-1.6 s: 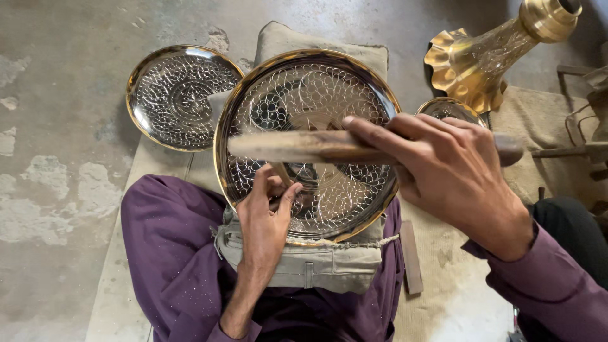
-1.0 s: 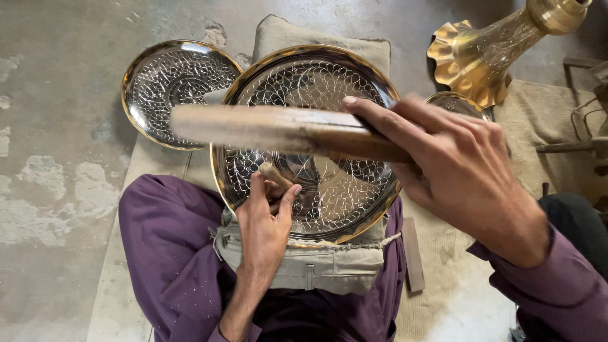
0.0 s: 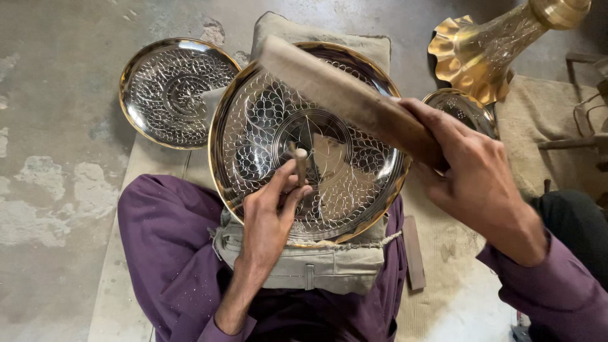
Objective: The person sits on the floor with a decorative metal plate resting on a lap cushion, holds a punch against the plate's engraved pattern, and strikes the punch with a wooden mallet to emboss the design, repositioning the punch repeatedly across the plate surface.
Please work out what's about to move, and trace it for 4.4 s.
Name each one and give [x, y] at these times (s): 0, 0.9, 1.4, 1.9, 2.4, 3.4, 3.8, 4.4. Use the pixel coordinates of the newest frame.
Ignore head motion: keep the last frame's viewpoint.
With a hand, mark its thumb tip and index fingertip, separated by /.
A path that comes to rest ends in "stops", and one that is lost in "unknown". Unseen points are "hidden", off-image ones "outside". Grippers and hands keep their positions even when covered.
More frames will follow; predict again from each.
long wooden mallet: [385, 119] [411, 173] [417, 200] [440, 220] [403, 179] [376, 142] [362, 136] [336, 124]
small metal punch: [301, 169] [309, 162] [345, 182] [346, 188] [329, 170] [276, 173] stops
left hand: [301, 189]/[300, 161] [303, 178]/[311, 151] [325, 197]/[351, 179] [316, 189]/[351, 174] [313, 185]/[327, 156] [292, 185]/[279, 172] [293, 183]/[282, 173] [297, 182]/[283, 178]
right hand: [422, 158]/[408, 105] [438, 194]/[434, 160] [417, 230]/[429, 205] [407, 234]/[423, 219] [426, 203]/[432, 177] [385, 140]/[335, 110] [400, 136]/[349, 104] [378, 124]/[335, 92]

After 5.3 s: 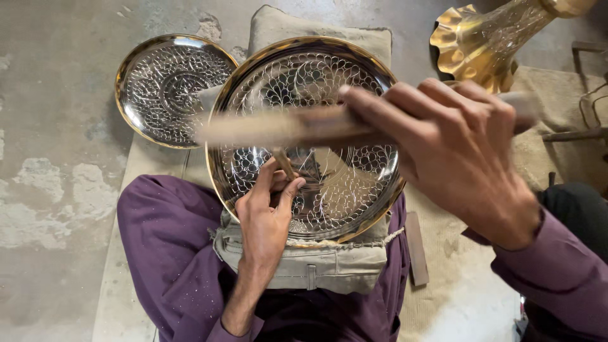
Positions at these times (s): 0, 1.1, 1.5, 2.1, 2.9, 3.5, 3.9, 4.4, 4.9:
long wooden mallet: [366, 123] [369, 102] [438, 146] [416, 208] [423, 213] [410, 206] [416, 226] [409, 219] [417, 246]
small metal punch: [286, 165] [302, 164] [283, 154] [344, 185] [343, 181] [336, 179] [338, 179] [344, 196] [347, 210]
left hand: [298, 185]/[287, 160] [303, 187]/[302, 157] [292, 178]/[282, 137] [319, 201]/[346, 183] [317, 198]/[341, 176] [317, 198]/[340, 170] [315, 199]/[338, 174] [321, 207]/[349, 190] [320, 206]/[352, 200]
right hand: [388, 124]/[356, 94] [407, 141]/[386, 123] [426, 194]/[453, 157] [416, 235]/[440, 205] [409, 235]/[424, 217] [417, 238]/[430, 210] [413, 240]/[421, 217] [408, 253]/[420, 224] [400, 251]/[415, 238]

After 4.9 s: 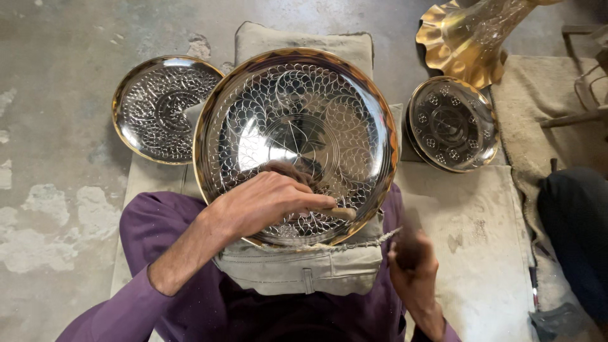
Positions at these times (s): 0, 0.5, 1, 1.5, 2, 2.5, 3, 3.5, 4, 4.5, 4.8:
long wooden mallet: [410, 242] [388, 225] [393, 210] [395, 224] [408, 226] [396, 229] [391, 185] [383, 162] [377, 159] [384, 155] [380, 143]
small metal punch: [333, 211] [323, 190] [317, 186] [325, 193] [326, 197] [315, 178] [291, 177] [288, 176] [267, 184] [275, 180] [285, 172]
left hand: [307, 209]/[338, 201] [306, 199]/[331, 186] [302, 207]/[320, 182] [303, 209]/[328, 186] [299, 210]/[326, 189] [295, 200]/[315, 173] [287, 205]/[287, 171] [286, 200]/[282, 168] [278, 197]/[264, 177] [287, 198]/[272, 168] [287, 196]/[284, 169]
right hand: [395, 248]/[407, 234] [395, 249]/[405, 229] [407, 237]/[422, 209] [402, 252]/[409, 225] [404, 245]/[417, 230] [407, 253]/[414, 227] [400, 216]/[405, 174] [393, 174]/[376, 137] [386, 162]/[355, 132] [391, 156]/[366, 130] [396, 168]/[387, 123]

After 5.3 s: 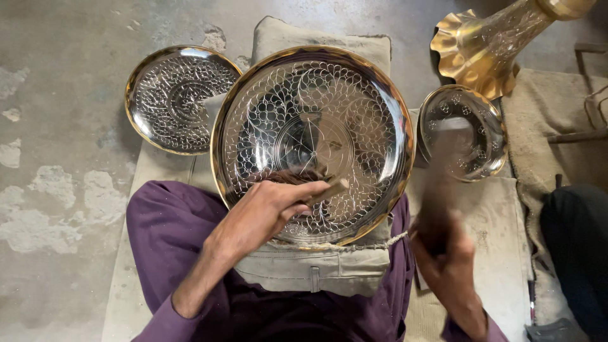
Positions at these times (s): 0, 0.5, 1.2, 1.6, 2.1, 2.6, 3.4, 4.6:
long wooden mallet: [437, 199] [409, 196] [401, 160] [405, 192] [398, 243] [401, 270] [395, 183] [381, 284]
small metal punch: [328, 192] [296, 174] [299, 172] [314, 181] [326, 190] [331, 200] [304, 172] [336, 195]
left hand: [307, 211]/[325, 185] [295, 199]/[296, 171] [301, 200]/[296, 166] [303, 204]/[314, 176] [306, 209]/[331, 182] [302, 209]/[325, 194] [299, 197]/[304, 165] [313, 198]/[338, 189]
right hand: [413, 236]/[421, 195] [422, 225]/[424, 184] [415, 187]/[413, 139] [424, 212]/[416, 174] [397, 291]/[412, 238] [379, 301]/[406, 254] [410, 220]/[417, 170] [362, 318]/[390, 288]

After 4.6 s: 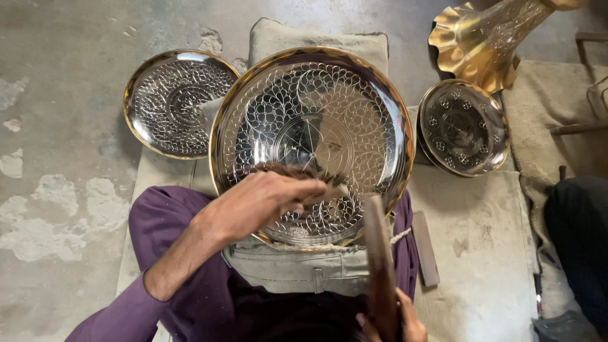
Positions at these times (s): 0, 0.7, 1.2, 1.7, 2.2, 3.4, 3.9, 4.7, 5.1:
long wooden mallet: [381, 280] [412, 280] [400, 259] [422, 188] [385, 138] [396, 148] [406, 158] [422, 158] [476, 224]
small metal punch: [327, 195] [328, 204] [303, 166] [304, 171] [276, 169] [279, 167] [277, 168] [205, 221] [312, 185]
large engraved metal plate with gold rim: [312, 147] [312, 147] [312, 147] [312, 147] [312, 147] [312, 147] [312, 147] [316, 152] [322, 141]
left hand: [304, 199]/[329, 189] [298, 212]/[328, 194] [292, 183]/[303, 156] [293, 191]/[299, 161] [283, 187]/[276, 162] [286, 188]/[282, 156] [285, 182]/[282, 163] [224, 240]/[198, 205] [318, 209]/[309, 165]
right hand: [363, 316]/[390, 284] [370, 308]/[395, 276] [389, 303]/[411, 269] [428, 222]/[441, 182] [403, 167]/[396, 117] [415, 156]/[381, 124] [415, 159]/[373, 133] [399, 195]/[411, 187] [396, 233]/[417, 228]

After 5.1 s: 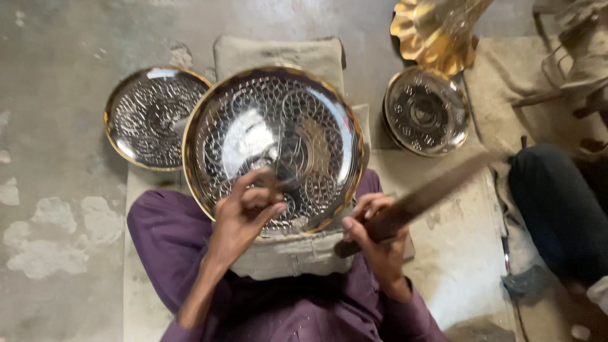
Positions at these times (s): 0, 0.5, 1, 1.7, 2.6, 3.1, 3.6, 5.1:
long wooden mallet: [413, 204] [394, 198] [388, 194] [408, 202] [385, 214] [387, 227] [376, 199] [359, 162]
small metal punch: [272, 186] [317, 186] [326, 191] [328, 195] [332, 205] [334, 210] [320, 193] [281, 186]
left hand: [280, 207]/[266, 169] [309, 203]/[316, 174] [317, 208]/[327, 181] [315, 210]/[329, 183] [309, 214]/[331, 200] [306, 208]/[332, 200] [306, 209]/[317, 184] [294, 202]/[284, 186]
right hand: [349, 220]/[366, 214] [377, 229]/[392, 211] [386, 217]/[400, 194] [401, 226]/[402, 203] [391, 242]/[399, 216] [386, 241]/[393, 230] [401, 224]/[400, 200] [364, 168]/[342, 147]

